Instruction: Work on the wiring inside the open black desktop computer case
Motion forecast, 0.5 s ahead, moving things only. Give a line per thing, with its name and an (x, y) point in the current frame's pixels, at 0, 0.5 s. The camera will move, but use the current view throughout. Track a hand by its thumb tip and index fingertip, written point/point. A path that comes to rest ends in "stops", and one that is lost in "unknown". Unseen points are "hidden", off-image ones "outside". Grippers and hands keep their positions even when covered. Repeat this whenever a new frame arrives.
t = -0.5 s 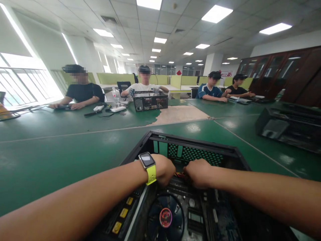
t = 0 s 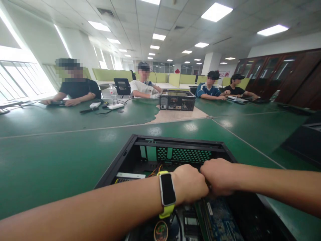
left hand: (196, 195)/(195, 199) (177, 179)/(179, 176)
right hand: (216, 191)/(212, 187) (186, 189)/(190, 191)

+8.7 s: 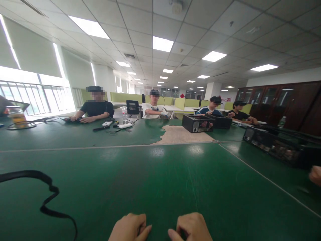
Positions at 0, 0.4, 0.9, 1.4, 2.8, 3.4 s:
right hand: (172, 231)/(179, 238) (178, 224)/(177, 224) (176, 227)/(175, 223) stops

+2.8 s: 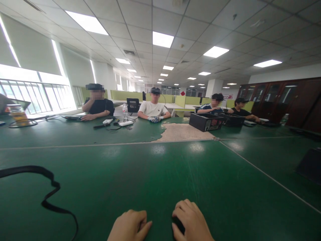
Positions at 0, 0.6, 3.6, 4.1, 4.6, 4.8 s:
open black computer case with red card and silver heatsink: hidden hidden hidden (165, 159) (157, 122) (157, 122)

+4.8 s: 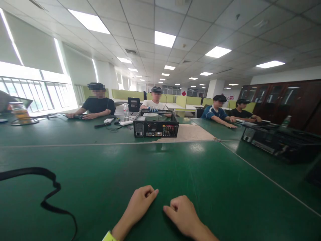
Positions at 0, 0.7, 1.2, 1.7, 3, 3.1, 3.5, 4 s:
open black computer case with mesh panel and blue fan: hidden (320, 176) (320, 176) (320, 176) (303, 203) (302, 204) (213, 217) (181, 208)
left hand: (158, 189)/(153, 200) (158, 193)/(156, 199) (158, 194)/(156, 200) (157, 195)/(157, 199) (160, 191)/(159, 194) (164, 193)/(163, 196) outside/(194, 206) (177, 191)/(171, 191)
right hand: (166, 207)/(174, 218) (163, 213)/(170, 220) stops

